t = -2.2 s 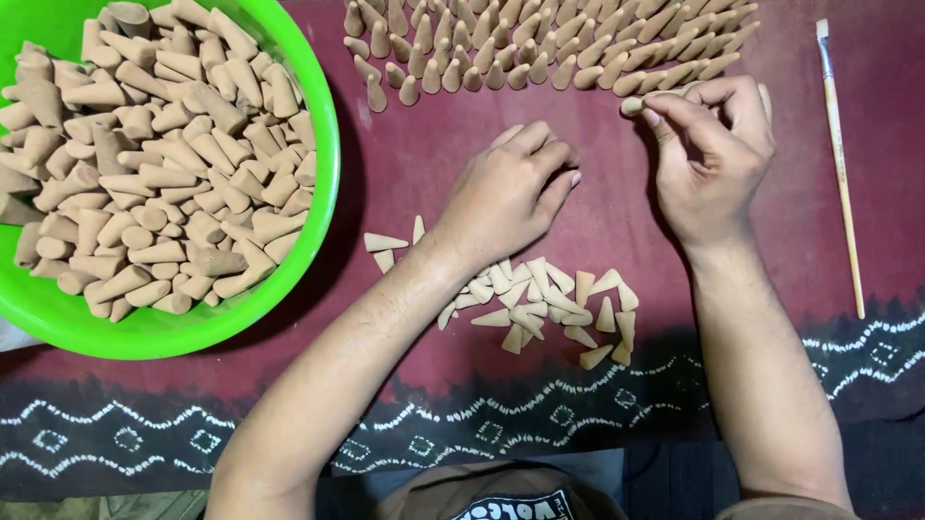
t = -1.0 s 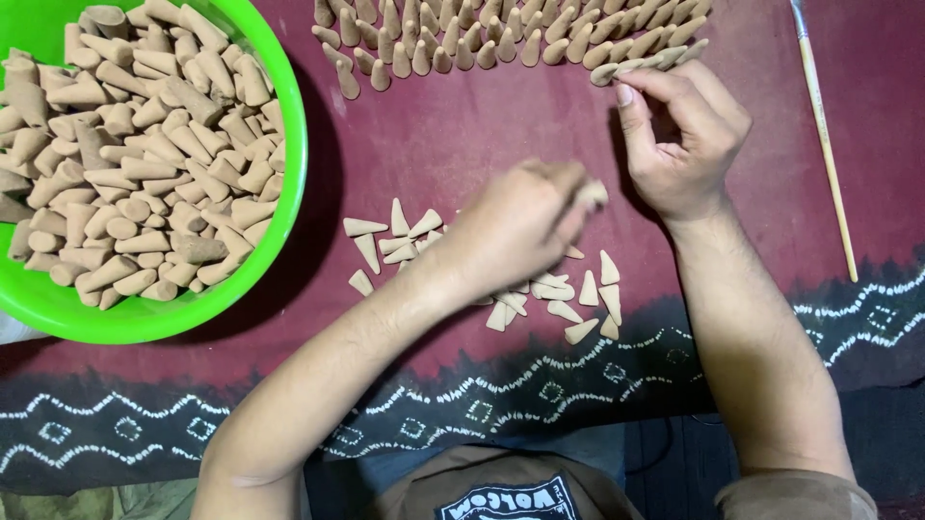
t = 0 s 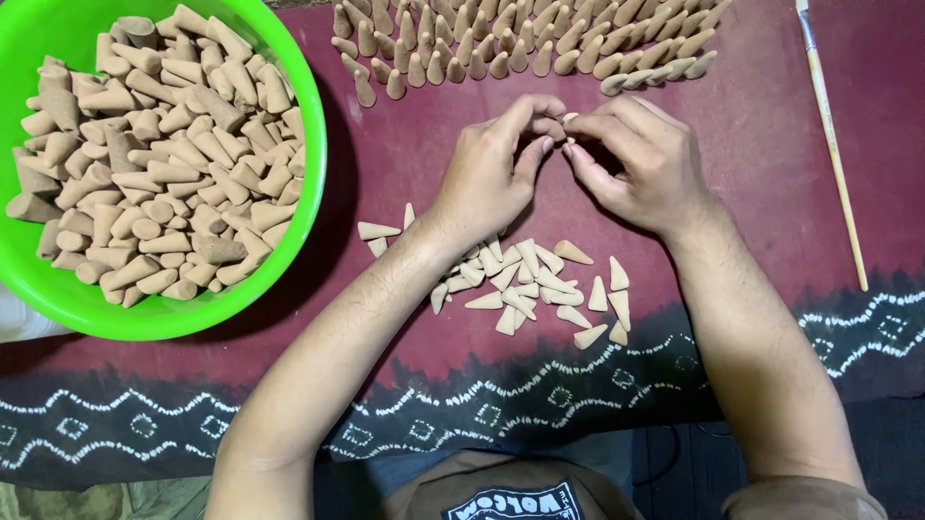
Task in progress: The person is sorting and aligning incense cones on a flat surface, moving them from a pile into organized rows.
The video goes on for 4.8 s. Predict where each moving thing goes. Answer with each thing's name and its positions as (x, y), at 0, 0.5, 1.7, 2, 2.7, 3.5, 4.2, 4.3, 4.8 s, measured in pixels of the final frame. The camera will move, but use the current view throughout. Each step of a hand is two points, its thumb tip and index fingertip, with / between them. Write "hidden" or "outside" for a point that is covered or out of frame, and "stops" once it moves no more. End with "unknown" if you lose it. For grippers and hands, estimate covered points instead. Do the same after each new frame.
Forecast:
tan incense cone: (569, 120) (593, 81) stops
orange-brown incense cone: (572, 253) (572, 253) (588, 262) (579, 227) (557, 142) (733, 45) (720, 40) stops
left hand: (549, 142)/(561, 110) (551, 139)/(562, 123) (590, 264)/(566, 248) (577, 262)/(575, 249) (555, 124)/(565, 132) (564, 152)/(567, 144) (561, 156)/(565, 146) (560, 164)/(568, 153) (509, 243)/(538, 248)
right hand: (570, 137)/(570, 122) (608, 86)/(612, 86) (604, 88)/(590, 64) (617, 92)/(609, 67) (570, 129)/(567, 112) (771, 41)/(768, 44) (727, 30)/(737, 12) (741, 34)/(741, 7) (763, 24)/(764, 8)

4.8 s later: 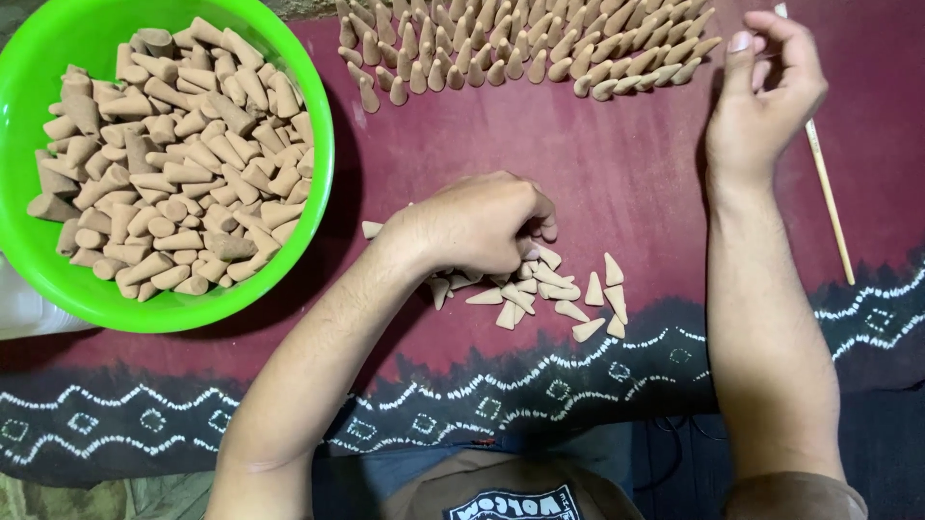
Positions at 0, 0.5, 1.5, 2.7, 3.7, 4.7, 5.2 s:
tan incense cone: hidden hidden (544, 138) (573, 86) stops
tan incense cone: (548, 257) (548, 257) (548, 257) (548, 257) (548, 257) (558, 242) (527, 115)
left hand: (510, 240)/(538, 246) (503, 234)/(521, 244) (548, 152)/(549, 128) (539, 139)/(539, 132) (540, 140)/(541, 132) (553, 251)/(541, 229) (524, 120)/(527, 101)
right hand: (746, 33)/(746, 19) (736, 41)/(732, 30) (558, 133)/(553, 134) (588, 99)/(582, 100) (588, 97)/(580, 101) (590, 115)/(577, 110) (600, 113)/(589, 105)

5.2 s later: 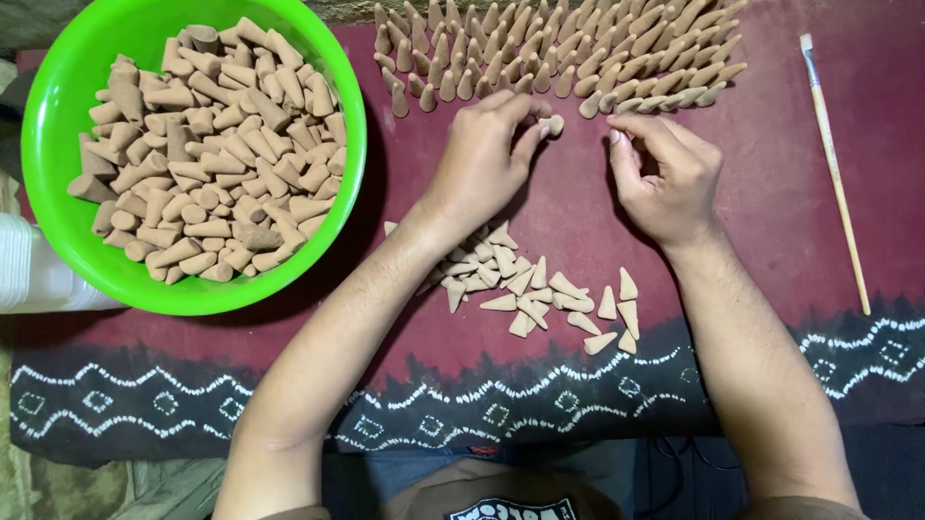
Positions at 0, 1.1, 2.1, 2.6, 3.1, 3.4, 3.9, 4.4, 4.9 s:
tan incense cone: (551, 126) (577, 103) stops
left hand: (546, 132)/(550, 113) (585, 188)/(579, 183) (558, 107)/(560, 83) (559, 101)/(567, 79) (587, 290)/(583, 268) (570, 323)/(576, 300) (543, 122)/(541, 107) (542, 104)/(539, 82) (603, 219)/(598, 189)

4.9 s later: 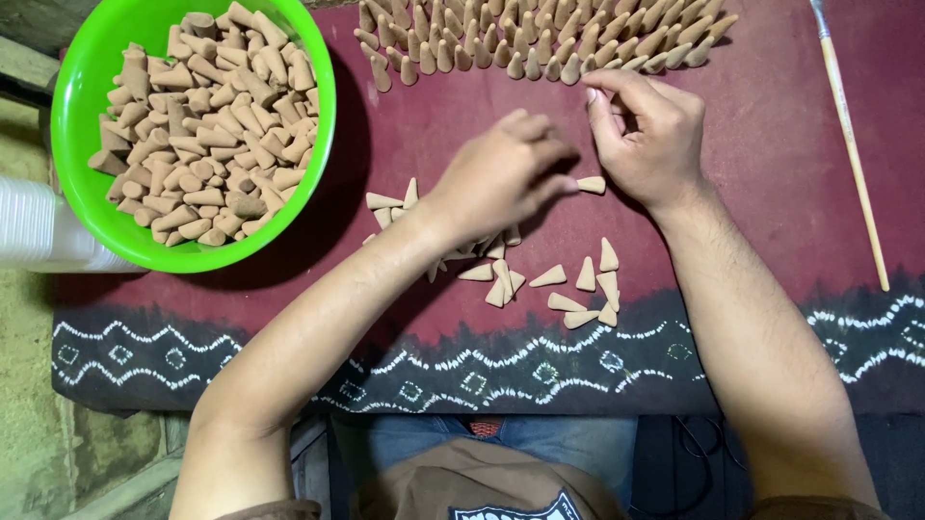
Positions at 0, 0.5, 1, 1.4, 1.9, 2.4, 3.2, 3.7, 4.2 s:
tan incense cone: (590, 185) (518, 113) (498, 74) stops
left hand: (579, 186)/(577, 157) (516, 127)/(516, 105) (498, 90)/(498, 65) (488, 82)/(491, 54) (533, 243)/(516, 211) (525, 201)/(527, 192) (479, 84)/(476, 74) (469, 79)/(471, 68) (485, 134)/(469, 132)

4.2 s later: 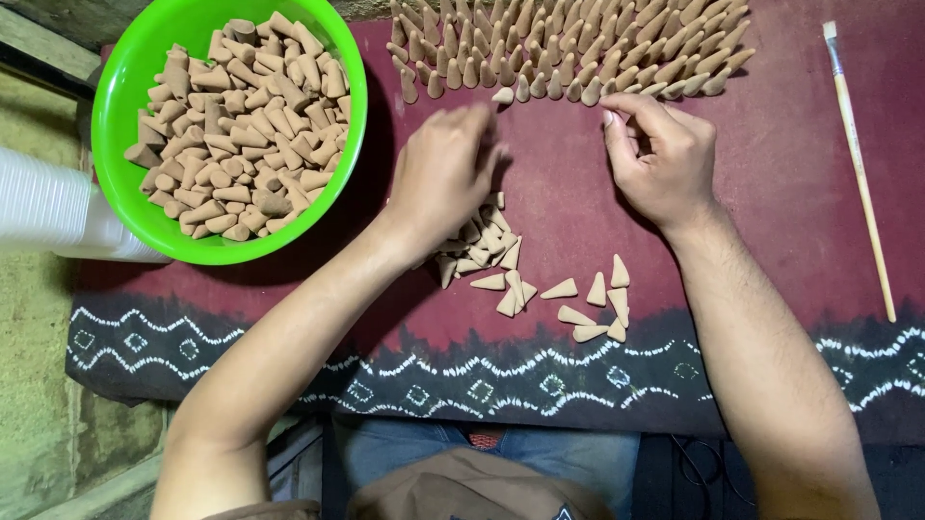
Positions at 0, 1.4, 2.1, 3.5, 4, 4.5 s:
left hand: (505, 147)/(491, 144) (492, 102)/(474, 93) (475, 97)/(490, 84) (519, 101)/(505, 90) (523, 104)/(504, 92) (503, 158)/(496, 144)
right hand: (614, 109)/(605, 103) (609, 116)/(600, 104) (605, 118)/(597, 109) (602, 119)/(596, 111) (602, 121)/(594, 113) (601, 119)/(588, 115)

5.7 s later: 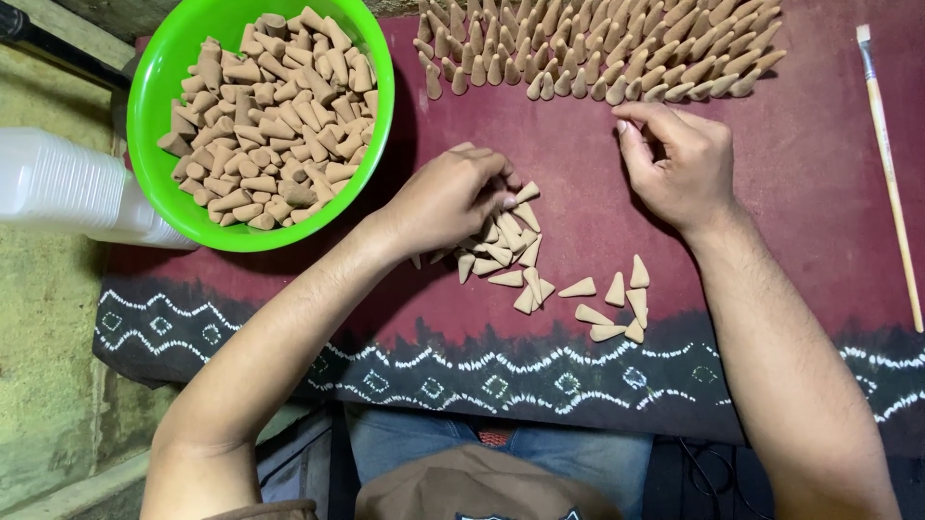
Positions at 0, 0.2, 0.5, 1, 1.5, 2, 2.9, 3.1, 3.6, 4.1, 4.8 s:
tan incense cone: (526, 192) (530, 194) (531, 186) hidden hidden hidden (519, 87) stops
tan incense cone: hidden hidden hidden hidden hidden hidden (501, 196) (499, 143) (505, 87) stops
left hand: (511, 203)/(506, 189) (519, 211)/(516, 192) (517, 199)/(512, 190) (507, 105)/(513, 80) (510, 87)/(516, 75) (514, 80)/(520, 69) (482, 211)/(487, 203) (504, 157)/(503, 149) (509, 97)/(503, 84) (510, 102)/(495, 70) (496, 226)/(495, 210)

